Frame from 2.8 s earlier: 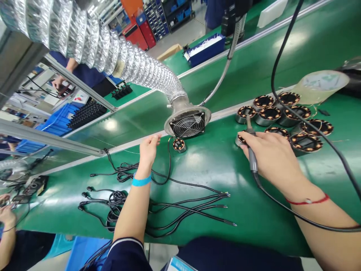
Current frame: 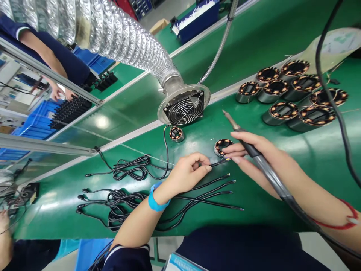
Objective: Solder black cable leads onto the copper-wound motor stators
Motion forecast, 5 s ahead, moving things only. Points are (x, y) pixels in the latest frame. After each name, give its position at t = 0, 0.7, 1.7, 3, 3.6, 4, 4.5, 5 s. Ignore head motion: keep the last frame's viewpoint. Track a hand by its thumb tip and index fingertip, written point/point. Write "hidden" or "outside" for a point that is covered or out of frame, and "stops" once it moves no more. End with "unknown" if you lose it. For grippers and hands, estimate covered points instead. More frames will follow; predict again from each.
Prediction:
soldering iron: (258, 158) (251, 158) (258, 159) (260, 168) (240, 151) (234, 150) (236, 148) (230, 147)
left hand: (212, 167)/(208, 169) (209, 158)/(202, 156) (209, 144)/(208, 146) (207, 141)/(207, 145) (207, 141)/(207, 145) (205, 143)/(203, 147) (208, 145)/(209, 150) (202, 145)/(204, 148)
right hand: (234, 155)/(228, 134) (222, 157)/(223, 136) (233, 148)/(228, 130) (238, 158)/(239, 154) (222, 146)/(215, 129) (216, 147)/(214, 130) (216, 145)/(215, 128) (216, 144)/(211, 129)

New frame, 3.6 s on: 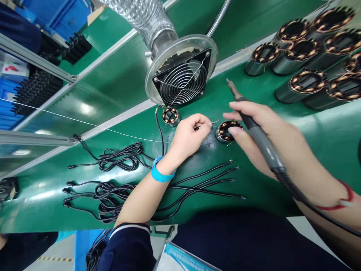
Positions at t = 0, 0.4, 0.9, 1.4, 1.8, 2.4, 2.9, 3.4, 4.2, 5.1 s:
soldering iron: (257, 134) (246, 133) (250, 131) (239, 130) (294, 153) (286, 173) (287, 173) (282, 151) (243, 143) (249, 144)
left hand: (210, 124)/(210, 129) (207, 126)/(206, 130) (212, 129)/(213, 134) (203, 129)/(205, 132) (206, 130)/(208, 134) (207, 126)/(210, 132) (207, 126)/(211, 130) (208, 126)/(212, 131) (209, 129)/(214, 134) (212, 134)/(214, 138)
right hand: (231, 128)/(224, 107) (223, 130)/(222, 107) (222, 128)/(223, 104) (221, 126)/(216, 107) (251, 138)/(253, 119) (248, 155)/(246, 152) (249, 154)/(247, 150) (244, 132)/(239, 110) (224, 136)/(222, 118) (235, 139)/(220, 121)

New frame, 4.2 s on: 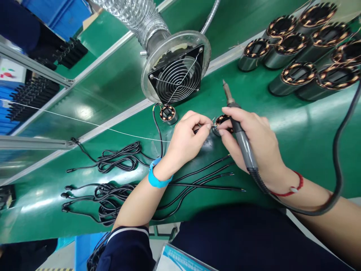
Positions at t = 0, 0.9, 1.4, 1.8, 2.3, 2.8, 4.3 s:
soldering iron: (240, 135) (245, 135) (249, 127) (299, 149) (303, 167) (303, 165) (251, 134)
copper-wound motor stator: (221, 126) (221, 127) (225, 124) (230, 123) (230, 123) (230, 123) (228, 134)
coiled black cable: (119, 159) (120, 158) (123, 157) (125, 156) (131, 154) (132, 154) (122, 158)
left hand: (206, 124)/(211, 129) (209, 128)/(212, 132) (214, 131)/(213, 133) (218, 134)/(218, 138) (219, 134)/(219, 137) (220, 134)/(219, 137) (223, 130)/(212, 134)
right hand: (221, 130)/(218, 111) (232, 132)/(216, 114) (229, 123)/(225, 102) (256, 142)/(261, 127) (267, 156)/(264, 156) (267, 156)/(265, 147) (229, 137)/(217, 116)

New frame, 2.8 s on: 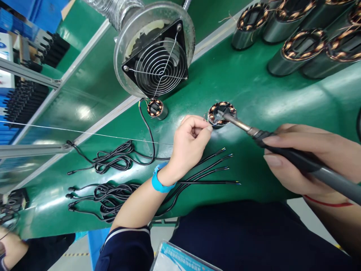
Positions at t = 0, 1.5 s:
soldering iron: (299, 160) (242, 126)
copper-wound motor stator: (221, 114) (218, 127)
coiled black cable: (115, 158) (105, 163)
left hand: (210, 127)/(209, 131) (213, 123)/(201, 128)
right hand: (259, 150)/(256, 141) (220, 130)/(204, 108)

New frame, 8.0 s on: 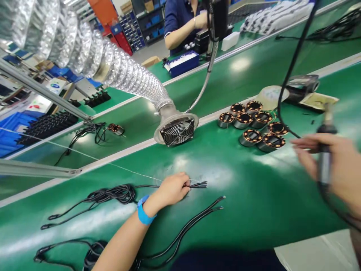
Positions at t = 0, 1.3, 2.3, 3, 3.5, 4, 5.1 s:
soldering iron: (325, 151) (214, 168) (213, 171) (216, 169) (224, 167) (228, 177) (227, 167)
copper-wound motor stator: (250, 139) (202, 166) (202, 167) (204, 165) (207, 164) (202, 163) (202, 164)
left hand: (186, 189)/(188, 190) (194, 170)/(194, 171) (195, 170)/(194, 172) (193, 161)/(192, 163) (191, 189)/(192, 189) (195, 181)/(195, 185) (196, 168)/(193, 171)
right hand: (292, 147)/(292, 139) (202, 169)/(201, 158) (202, 172)/(199, 160) (204, 170)/(200, 159) (212, 168)/(205, 156) (209, 172)/(204, 163) (209, 162)/(205, 151)

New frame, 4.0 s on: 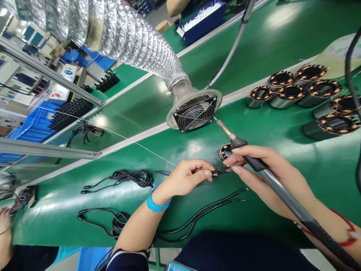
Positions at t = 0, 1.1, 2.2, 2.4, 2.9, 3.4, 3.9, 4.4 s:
soldering iron: (265, 173) (262, 158) (268, 173) (267, 170) (257, 165) (238, 160) (241, 158) (237, 155)
left hand: (216, 172)/(214, 175) (215, 156)/(212, 159) (215, 152)/(212, 157) (215, 152)/(212, 157) (215, 150)/(213, 155) (212, 153)/(209, 155) (214, 157)/(215, 162) (211, 156)/(211, 158)
right hand: (235, 164)/(231, 153) (235, 152)/(229, 138) (248, 168)/(243, 164) (246, 166)/(242, 159) (230, 154)/(224, 140) (220, 156)/(217, 140) (221, 155)/(218, 138) (223, 151)/(217, 138)

